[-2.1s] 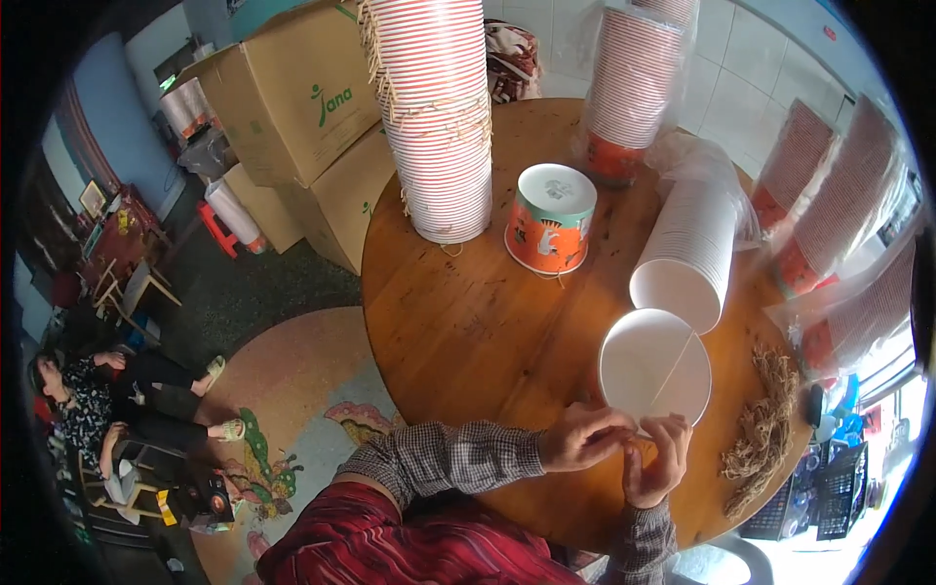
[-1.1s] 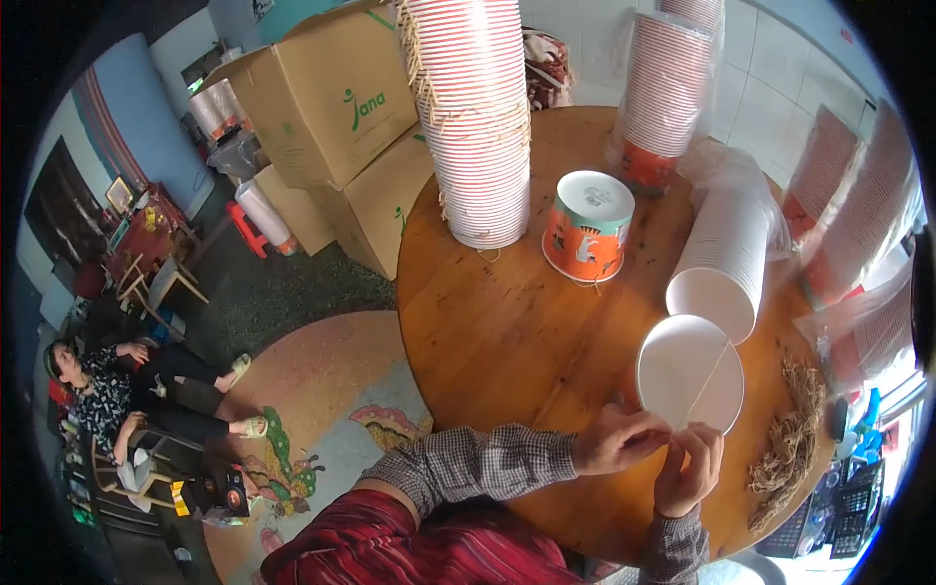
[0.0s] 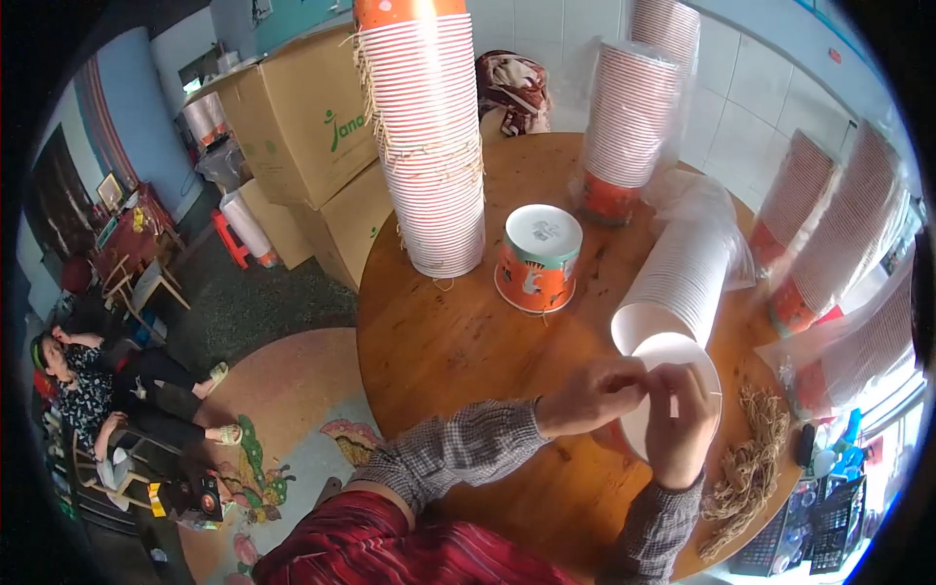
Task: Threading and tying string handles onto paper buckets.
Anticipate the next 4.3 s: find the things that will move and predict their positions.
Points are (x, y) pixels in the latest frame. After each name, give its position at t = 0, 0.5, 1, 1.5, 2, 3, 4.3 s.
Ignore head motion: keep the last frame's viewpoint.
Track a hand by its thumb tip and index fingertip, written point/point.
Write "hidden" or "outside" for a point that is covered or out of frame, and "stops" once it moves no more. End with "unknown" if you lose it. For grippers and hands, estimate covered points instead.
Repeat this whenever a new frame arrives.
orange and green paper bucket: (658, 395) (615, 395) (613, 406) (609, 421) (589, 410) (609, 381) (610, 397)
thin twine string handle: (708, 390) (671, 399) (636, 405) (621, 405) (606, 405) (627, 372) (628, 383)
left hand: (644, 391)/(648, 391) (595, 409)/(600, 400) (588, 453)/(591, 446) (581, 485)/(565, 483) (577, 480)/(572, 473) (617, 428)/(614, 417) (583, 426)/(588, 426)
right hand: (658, 376)/(660, 377) (615, 385)/(620, 387) (613, 435)/(615, 438) (586, 468)/(591, 466) (581, 461)/(589, 456) (629, 409)/(631, 410) (610, 428)/(614, 420)

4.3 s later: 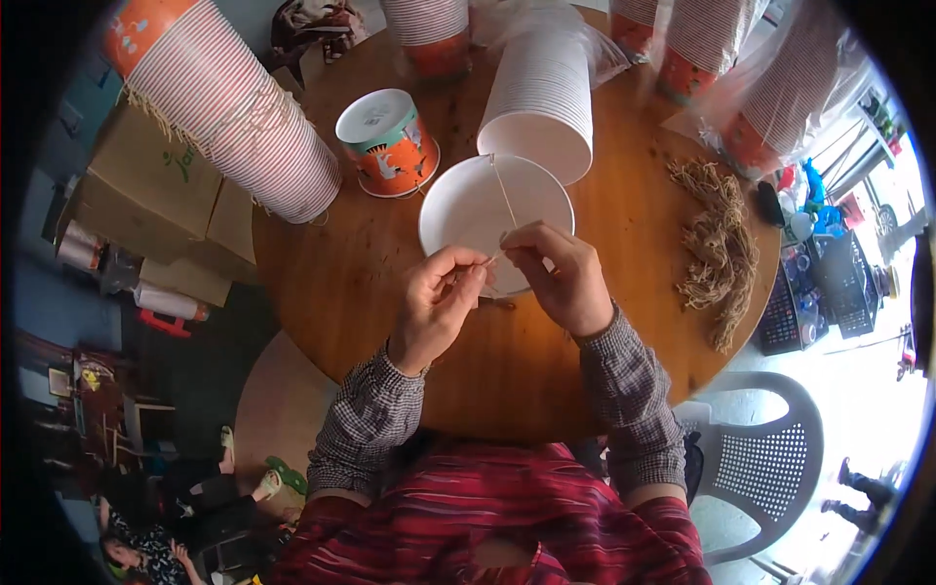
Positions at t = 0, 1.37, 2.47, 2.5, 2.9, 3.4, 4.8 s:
orange and green paper bucket: (496, 224) (498, 231) (467, 210) (468, 211) (473, 206) (415, 128) (404, 154)
orange and green paper bucket: (388, 143) (388, 143) (388, 143) (388, 143) (388, 143) (388, 143) (425, 223)
thin twine string handle: (506, 200) (521, 252) (500, 274) (501, 275) (518, 267) hidden hidden
left hand: (483, 267)/(491, 265) (478, 290)/(471, 290) (466, 276)/(471, 274) (465, 274)/(471, 273) (498, 273)/(496, 252) (329, 162)/(333, 164) (378, 215)/(383, 212)
right hand: (518, 256)/(515, 246) (583, 207)/(589, 203) (525, 289)/(523, 269) (525, 288)/(522, 268) (531, 285)/(529, 272) (565, 262)/(569, 245) (466, 210)/(464, 193)

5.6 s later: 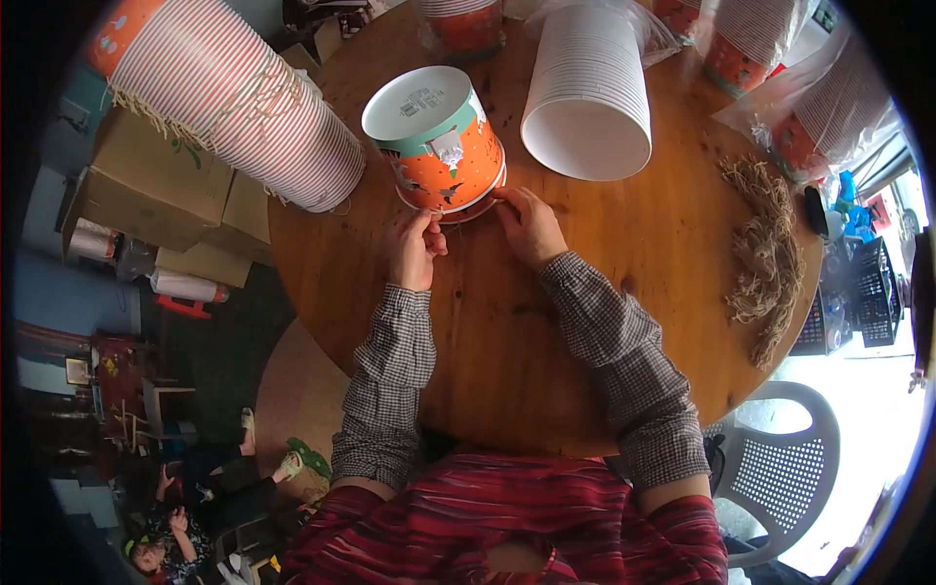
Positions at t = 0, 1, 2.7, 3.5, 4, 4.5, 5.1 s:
orange and green paper bucket: (436, 142) (436, 149) (398, 150) (398, 150) (398, 150) (442, 138) (436, 148)
orange and green paper bucket: (459, 214) (453, 216) (434, 215) (434, 215) (434, 215) (459, 203) (455, 217)
left hand: (428, 208)/(435, 215) (394, 191)/(391, 177) (405, 237)/(400, 218) (104, 166)/(133, 128) unknown
right hand: (504, 204)/(498, 190) (511, 198)/(513, 163) (524, 190)/(520, 186) (505, 193)/(500, 188) (504, 191)/(500, 185) (512, 170)/(513, 154) (504, 177)/(503, 167)

